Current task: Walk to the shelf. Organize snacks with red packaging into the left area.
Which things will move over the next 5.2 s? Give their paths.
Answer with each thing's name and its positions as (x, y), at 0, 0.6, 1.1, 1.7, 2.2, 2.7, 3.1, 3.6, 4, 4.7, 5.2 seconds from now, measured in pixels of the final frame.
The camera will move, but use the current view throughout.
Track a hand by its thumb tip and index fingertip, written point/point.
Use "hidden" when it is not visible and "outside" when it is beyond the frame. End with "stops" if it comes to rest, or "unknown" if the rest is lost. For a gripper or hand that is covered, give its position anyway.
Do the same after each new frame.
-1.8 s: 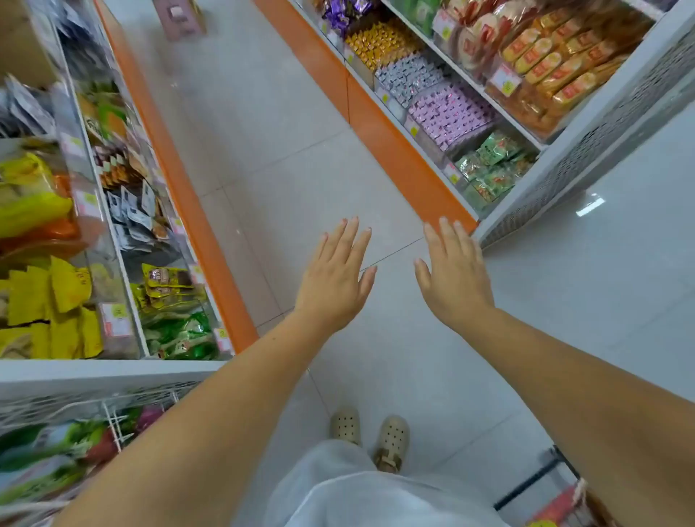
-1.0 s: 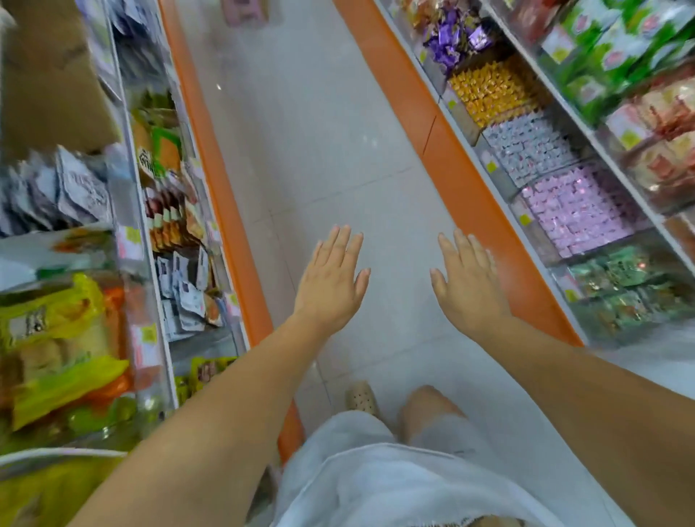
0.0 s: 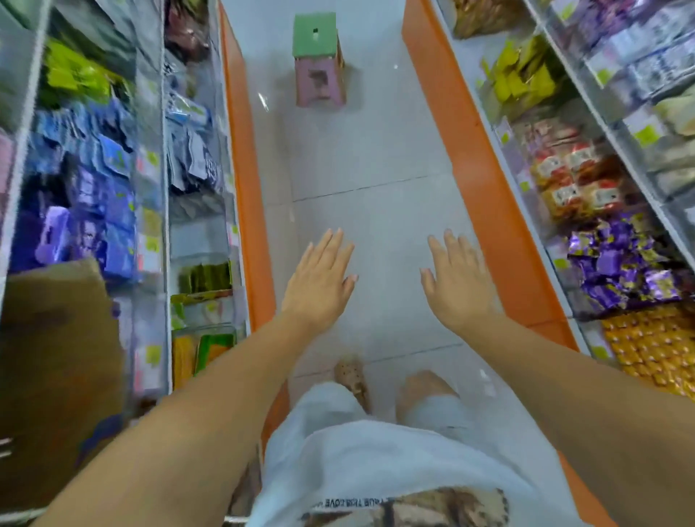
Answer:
left hand: (352, 271)/(346, 237) (329, 52)/(326, 33) outside outside outside outside outside outside outside outside outside
right hand: (428, 269)/(436, 236) (388, 59)/(396, 41) outside outside outside outside outside outside outside outside outside

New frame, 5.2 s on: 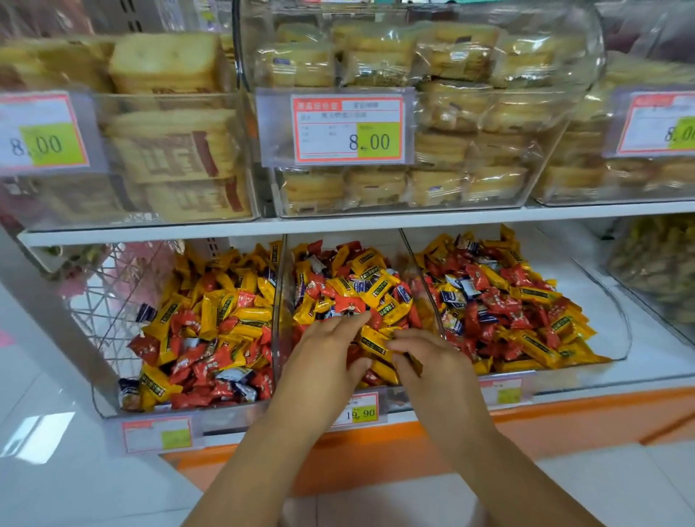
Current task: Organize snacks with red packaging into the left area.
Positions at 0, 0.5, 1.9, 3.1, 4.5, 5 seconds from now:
yellow wrapped candy: (375, 342) (457, 286) hidden hidden hidden hidden
red wrapped candies: hidden hidden hidden (472, 301) (453, 310) (451, 311)
left hand: (373, 355)/(374, 301) (421, 320)/(425, 273) (457, 319)/(454, 288) (477, 313)/(489, 285) (473, 317)/(473, 302) (471, 320)/(472, 305)
right hand: (396, 363)/(385, 346) (487, 310)/(480, 294) (505, 301)/(490, 287) (486, 307)/(471, 264) (488, 355)/(473, 331) (482, 355)/(476, 336)

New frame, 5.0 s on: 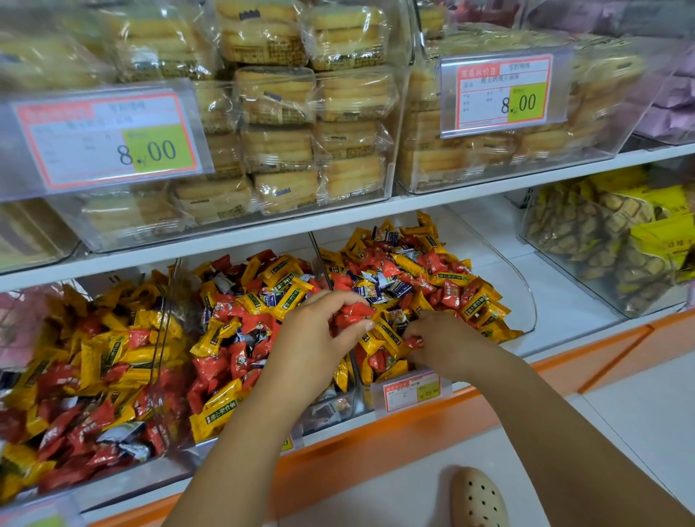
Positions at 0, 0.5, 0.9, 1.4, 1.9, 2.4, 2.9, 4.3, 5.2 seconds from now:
red wrapped candies: (352, 316) (296, 319) (42, 349) hidden hidden hidden hidden hidden hidden
red wrapped candies: (414, 342) (400, 285) (138, 326) hidden hidden hidden hidden hidden hidden
red wrapped candies: hidden hidden hidden hidden hidden hidden (396, 289) (310, 278) (164, 321)
red wrapped candies: hidden hidden hidden hidden hidden hidden hidden (387, 255) (295, 281)
left hand: (373, 322)/(372, 306) (313, 322)/(321, 296) (61, 355)/(55, 319) (174, 332)/(176, 289) (406, 303)/(414, 278) (405, 309)/(416, 291) (400, 290)/(410, 262) (323, 275)/(330, 257) (180, 318)/(192, 295)
right hand: (403, 351)/(399, 331) (383, 286)/(378, 278) (119, 330)/(100, 321) (256, 312)/(231, 300) (461, 290)/(443, 270) (437, 305)/(418, 280) (426, 303)/(415, 279) (385, 251)/(379, 250) (281, 279)/(259, 282)

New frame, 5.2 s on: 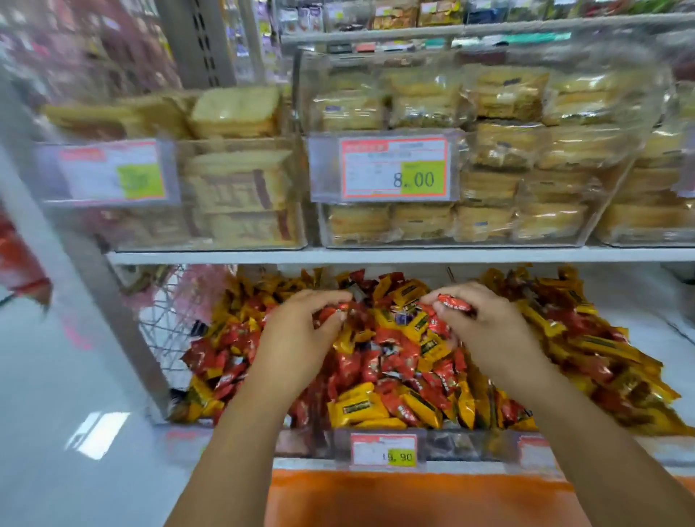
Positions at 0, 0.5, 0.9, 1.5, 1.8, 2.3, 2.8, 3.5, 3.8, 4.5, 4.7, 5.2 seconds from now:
red wrapped candies: hidden hidden hidden hidden (474, 316) (472, 331) (520, 316) (486, 314) (336, 306) hidden hidden hidden
left hand: (344, 313)/(357, 296) (250, 301)/(254, 277) (448, 325)/(454, 299) (498, 329)/(471, 291) (470, 325)/(465, 290) (461, 326)/(459, 293) (501, 323)/(491, 281) (479, 324)/(483, 293) (323, 315)/(324, 291) (448, 336)/(453, 306) (502, 339)/(504, 307) (501, 330)/(496, 299)
right hand: (436, 300)/(419, 298) (295, 304)/(279, 282) (546, 331)/(523, 329) (477, 327)/(475, 326) (472, 317)/(459, 297) (467, 337)/(458, 310) (505, 316)/(495, 308) (479, 316)/(469, 307) (329, 308)/(321, 297) (521, 323)/(496, 310) (601, 314)/(574, 299) (579, 326)/(560, 309)

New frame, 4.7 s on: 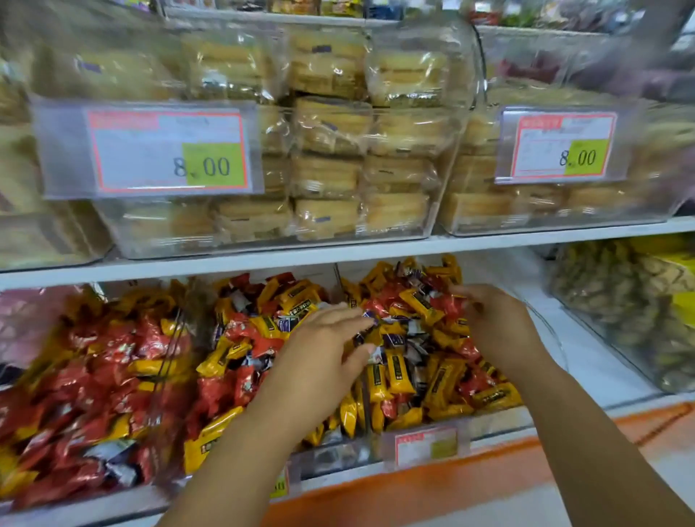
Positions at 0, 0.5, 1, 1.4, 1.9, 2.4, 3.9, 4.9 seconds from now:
red wrapped candies: hidden (449, 304) (467, 292) (464, 299) (459, 308) (462, 307) hidden hidden
left hand: (375, 338)/(379, 304) (375, 329)/(374, 295) (380, 325)/(378, 292) (381, 333)/(379, 300) (382, 335)/(379, 298) (381, 338)/(379, 303) (192, 349)/(201, 312) (392, 406)/(409, 378)
right hand: (471, 299)/(449, 287) (457, 311)/(441, 296) (469, 290)/(456, 281) (438, 329)/(429, 302) (444, 311)/(437, 302) (459, 308)/(443, 295) (304, 313)/(277, 305) (451, 393)/(438, 346)

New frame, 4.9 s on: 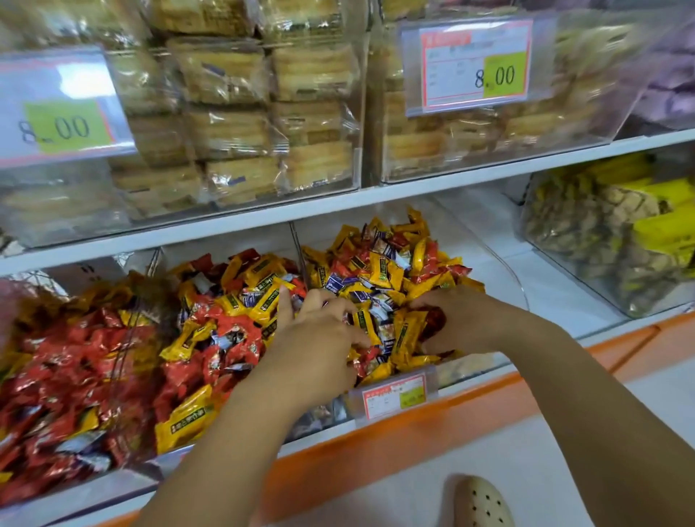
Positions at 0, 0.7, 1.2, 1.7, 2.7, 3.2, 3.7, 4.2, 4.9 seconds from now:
red wrapped candies: (432, 321) (464, 295) (431, 333) (470, 296) (261, 303) hidden hidden hidden hidden
red wrapped candy: (364, 356) (369, 355) (371, 350) (386, 333) (125, 311) hidden hidden hidden hidden
left hand: (359, 365)/(376, 336) (370, 349)/(365, 342) (364, 350)/(372, 324) (391, 332)/(387, 329) (128, 310)/(120, 309) (33, 324)/(38, 293) (318, 304)/(323, 269) (324, 282)/(316, 246) (317, 276)/(312, 244)
right hand: (419, 345)/(405, 301) (455, 299)/(438, 300) (434, 338)/(433, 338) (444, 303)/(443, 301) (233, 309)/(232, 321) (96, 294)/(82, 276) (416, 271)/(394, 260) (338, 283)/(341, 249) (339, 274)/(324, 267)

